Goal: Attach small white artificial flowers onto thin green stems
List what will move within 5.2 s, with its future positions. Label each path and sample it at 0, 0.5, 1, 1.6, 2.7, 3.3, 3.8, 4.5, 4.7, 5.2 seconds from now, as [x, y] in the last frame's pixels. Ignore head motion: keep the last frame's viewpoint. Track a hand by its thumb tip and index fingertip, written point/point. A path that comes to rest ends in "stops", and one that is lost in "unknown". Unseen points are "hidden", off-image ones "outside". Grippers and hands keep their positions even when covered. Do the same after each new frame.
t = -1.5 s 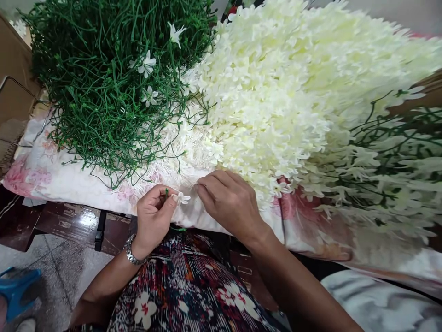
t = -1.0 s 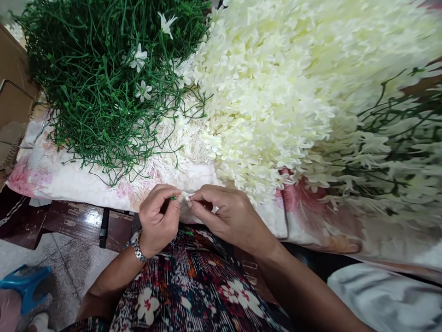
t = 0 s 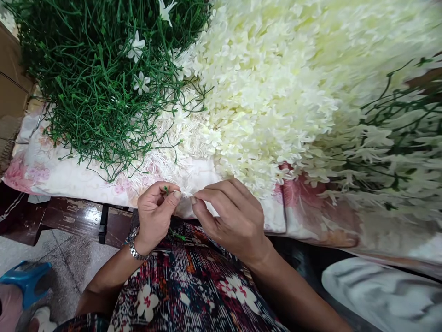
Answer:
thin green forked stem: [166, 191] [176, 207] [177, 199] [183, 199] [191, 200] [195, 198] [196, 196] hidden hidden hidden
small white artificial flower: [186, 197] [189, 197] [188, 203] [200, 202] [204, 201] stops
left hand: [179, 194]/[178, 192] [180, 206]/[189, 202] [185, 204]/[186, 202] [187, 204]/[195, 199] [188, 204]/[200, 200] [187, 202]/[195, 201] [188, 200]/[196, 200] [186, 202]/[193, 206] [188, 201]/[195, 205] [189, 202]/[197, 206]
right hand: [197, 200]/[195, 199] [198, 201]/[195, 203] [198, 208]/[192, 207] [202, 206]/[200, 205] [213, 206]/[209, 204] [210, 202]/[206, 202] [210, 199]/[207, 199] [209, 199]/[204, 201] [208, 198]/[204, 200] [209, 202]/[207, 203]

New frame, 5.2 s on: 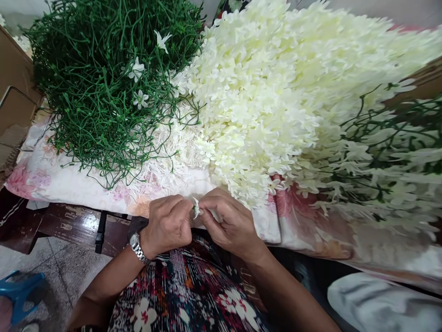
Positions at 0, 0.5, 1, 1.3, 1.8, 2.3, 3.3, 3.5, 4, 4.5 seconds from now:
thin green forked stem: hidden hidden hidden hidden [174, 221] [173, 218] [167, 195] [171, 192] [161, 196] [163, 199]
small white artificial flower: [196, 207] [194, 204] [190, 207] [189, 207] [162, 186] [162, 206] [148, 202] [153, 201] [148, 209] [148, 210]
small white artificial flower: hidden hidden hidden hidden hidden hidden hidden [231, 182] [179, 201] [178, 207]
left hand: [184, 211]/[192, 215] [184, 210]/[191, 216] [182, 213]/[188, 216] [181, 212]/[189, 215] [159, 189]/[164, 200] [171, 220]/[165, 208] [177, 198]/[173, 199] [180, 196]/[177, 196] [175, 199]/[173, 200] [175, 205]/[175, 207]
right hand: [203, 211]/[200, 212] [201, 209]/[198, 209] [201, 214]/[195, 213] [197, 209]/[193, 211] [185, 231]/[183, 207] [190, 222]/[178, 215] [237, 172]/[236, 179] [237, 182]/[237, 187] [203, 202]/[198, 201] [187, 210]/[184, 211]

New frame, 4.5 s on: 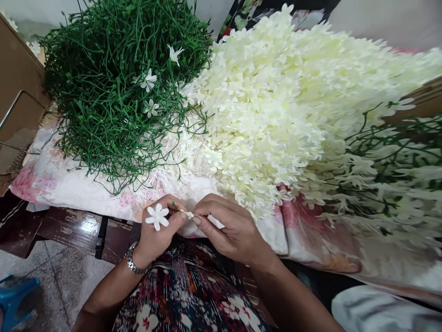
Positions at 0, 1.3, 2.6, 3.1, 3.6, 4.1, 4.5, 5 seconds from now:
thin green forked stem: [173, 206] [186, 211] [180, 208] [178, 200] [164, 196] [164, 197] [180, 201] [186, 205]
small white artificial flower: [157, 217] [165, 225] [160, 218] [159, 211] [145, 205] [145, 205] [162, 205] [166, 213]
small white artificial flower: [189, 215] [197, 223] [197, 215] [194, 207] [180, 198] [181, 200] [198, 206] [201, 212]
left hand: [186, 212]/[185, 215] [194, 220]/[196, 219] [187, 215]/[184, 215] [185, 207]/[181, 207] [173, 200]/[169, 199] [174, 201]/[168, 202] [190, 205]/[186, 207] [196, 212]/[194, 212]
right hand: [198, 218]/[194, 219] [201, 221]/[203, 225] [204, 214]/[196, 210] [268, 194]/[266, 191] [241, 195]/[235, 189] [211, 200]/[207, 201] [222, 214]/[212, 208] [211, 217]/[210, 213]

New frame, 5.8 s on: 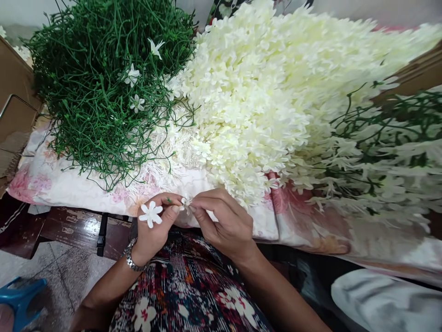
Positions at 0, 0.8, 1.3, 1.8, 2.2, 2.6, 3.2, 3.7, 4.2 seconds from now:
thin green forked stem: [169, 201] [175, 210] [175, 207] [179, 202] [183, 201] [184, 200] [189, 211] [173, 225] [173, 223]
small white artificial flower: [151, 214] [145, 210] [145, 213] [149, 211] [151, 209] [155, 210] [164, 225] [179, 231] [180, 231]
small white artificial flower: [186, 205] [181, 210] [181, 208] [184, 209] [187, 211] [188, 210] [200, 213] [197, 211] [195, 208]
left hand: [177, 205]/[180, 205] [179, 207]/[180, 209] [178, 207]/[178, 208] [181, 208]/[181, 208] [185, 209]/[183, 210] [184, 208]/[183, 207] [186, 213]/[192, 211] [184, 216]/[193, 210] [187, 212]/[194, 211]
right hand: [196, 209]/[192, 206] [186, 214]/[184, 208] [187, 212]/[182, 208] [191, 216]/[186, 210] [195, 216]/[189, 212] [194, 212]/[190, 209] [208, 216]/[207, 214] [205, 216]/[200, 214] [204, 213]/[199, 213]

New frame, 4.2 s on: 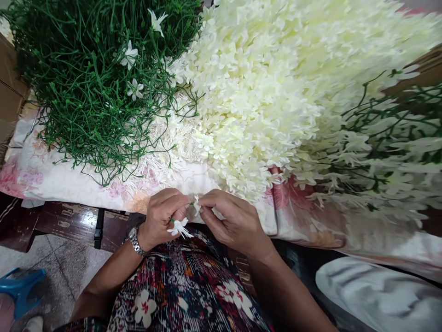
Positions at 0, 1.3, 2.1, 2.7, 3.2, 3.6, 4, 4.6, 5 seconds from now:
thin green forked stem: [173, 219] [170, 223] [175, 224] [175, 223] [169, 221] [175, 228] [173, 221] [186, 206] [185, 205]
small white artificial flower: [180, 228] [174, 234] [180, 232] [180, 233] [175, 233] [183, 239] [179, 233] [163, 219] [164, 220]
right hand: [205, 209]/[200, 210] [209, 215]/[201, 212] [204, 208]/[200, 206] [199, 206]/[196, 205] [206, 211]/[201, 204] [206, 211]/[200, 211] [202, 207]/[197, 206] [212, 217]/[205, 209] [204, 216]/[199, 207]

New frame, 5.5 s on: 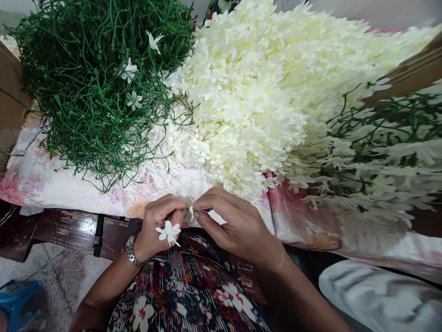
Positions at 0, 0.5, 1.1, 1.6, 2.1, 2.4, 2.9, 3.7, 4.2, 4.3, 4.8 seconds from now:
thin green forked stem: [168, 221] [169, 220] [227, 191] outside hidden hidden hidden hidden hidden hidden hidden
small white artificial flower: [168, 232] [171, 231] [233, 239] hidden hidden hidden hidden hidden hidden hidden hidden
small white artificial flower: [191, 210] [187, 207] [287, 188] outside hidden hidden hidden hidden hidden hidden hidden
small white artificial flower: hidden hidden hidden hidden hidden [253, 166] [214, 196] [148, 200] [174, 200] stops
left hand: [184, 212]/[189, 214] [181, 209]/[186, 212] [193, 213]/[200, 183] [177, 207]/[192, 197] [163, 206]/[176, 198] [166, 205]/[180, 198] [200, 216]/[206, 191] [146, 203]/[145, 198] [172, 204]/[172, 202] [173, 206]/[174, 203] [172, 212]/[174, 204]
right hand: [202, 214]/[195, 212] [195, 209]/[191, 210] [301, 194]/[299, 197] outside [303, 180]/[303, 173] [261, 169]/[260, 163] [228, 199]/[227, 196] [180, 202]/[176, 203] [182, 205]/[180, 204] [182, 204]/[181, 202] [180, 208]/[177, 202]

